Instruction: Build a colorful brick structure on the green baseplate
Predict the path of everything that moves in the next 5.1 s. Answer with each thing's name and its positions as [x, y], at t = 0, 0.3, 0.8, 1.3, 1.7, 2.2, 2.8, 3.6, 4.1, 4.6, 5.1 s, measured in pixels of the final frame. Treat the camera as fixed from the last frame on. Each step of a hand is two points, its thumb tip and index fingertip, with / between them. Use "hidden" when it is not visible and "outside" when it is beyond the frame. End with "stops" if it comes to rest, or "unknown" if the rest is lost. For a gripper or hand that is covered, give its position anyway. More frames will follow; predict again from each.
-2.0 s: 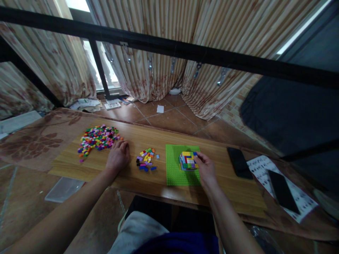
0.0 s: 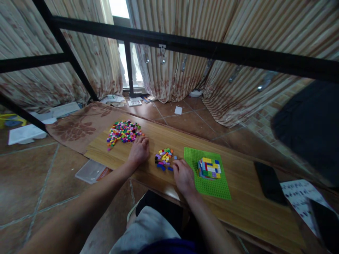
lavender brick: hidden hidden [166, 162] [201, 166] [215, 165] [214, 164] [211, 168] stops
small lavender brick: hidden hidden hidden hidden hidden hidden hidden hidden hidden [163, 159] [171, 159]
right hand: [175, 165]/[171, 166] [169, 164]/[167, 164] [168, 162]/[166, 164] [201, 168]/[198, 167] [217, 165]/[212, 165] [215, 165]/[212, 166] [211, 163]/[215, 159] [231, 160]/[233, 157] [170, 167]/[166, 165] [164, 163]/[159, 161] [171, 161]/[168, 157]

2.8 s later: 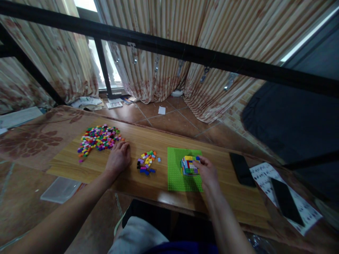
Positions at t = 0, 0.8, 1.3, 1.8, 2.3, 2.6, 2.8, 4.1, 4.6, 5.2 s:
small lavender brick: hidden hidden hidden [146, 163] [153, 163] [170, 166] [185, 171] [191, 161] stops
right hand: [193, 160]/[196, 156] [208, 156]/[210, 153] [153, 171]/[149, 170] [148, 168]/[142, 166] [153, 165]/[150, 161] [170, 167]/[168, 164] [185, 173]/[184, 169] [192, 163]/[189, 161] [194, 164]/[193, 163] [190, 160]/[197, 153]

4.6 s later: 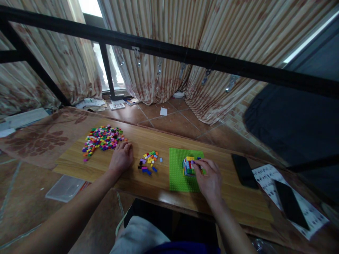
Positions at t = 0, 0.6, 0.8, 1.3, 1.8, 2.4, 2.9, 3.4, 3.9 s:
right hand: [196, 165]/[194, 163] [191, 161]/[198, 154] [194, 161]/[198, 155] [194, 162]/[198, 155] [195, 162]/[196, 155] [194, 162]/[194, 157] [195, 163]/[193, 158] [196, 162]/[192, 161] [196, 160]/[191, 157]

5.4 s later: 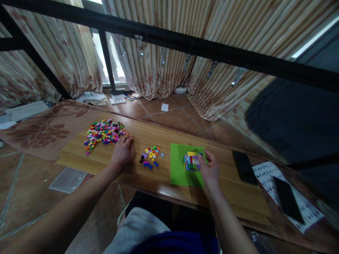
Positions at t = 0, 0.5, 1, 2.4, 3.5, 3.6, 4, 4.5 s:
right hand: [200, 155]/[203, 151] [193, 154]/[196, 151] [203, 156]/[202, 153] [173, 175]/[169, 173] [158, 161]/[155, 160] [156, 159]/[152, 158] [152, 158]/[150, 156] [153, 156]/[151, 156]

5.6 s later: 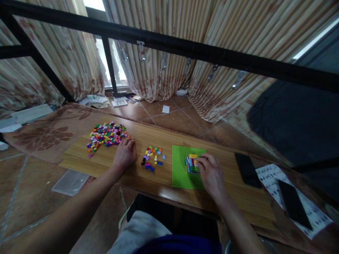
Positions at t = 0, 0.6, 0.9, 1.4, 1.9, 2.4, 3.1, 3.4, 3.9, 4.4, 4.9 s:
right hand: [198, 162]/[194, 162] [199, 161]/[197, 161] [205, 162]/[206, 155] [197, 158]/[202, 153] [195, 156]/[199, 153] [194, 154]/[199, 155] [203, 155]/[200, 156] [194, 168]/[204, 156] [194, 173]/[199, 151] [199, 172]/[209, 153] [163, 167]/[159, 164]

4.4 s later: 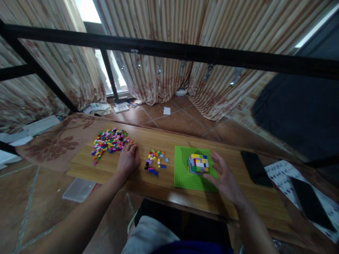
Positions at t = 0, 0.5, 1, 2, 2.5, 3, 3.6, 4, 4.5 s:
dark blue brick: [163, 167] [163, 167] [166, 169] [209, 165] [207, 166] [206, 165] [204, 163] [203, 165] hidden
right hand: [204, 174]/[213, 153] [167, 171]/[163, 167] [166, 170]/[162, 171] [214, 168]/[209, 165] [210, 170]/[208, 166] [209, 168]/[207, 165] [207, 165]/[201, 165] [204, 169]/[204, 164] [184, 173]/[186, 168]

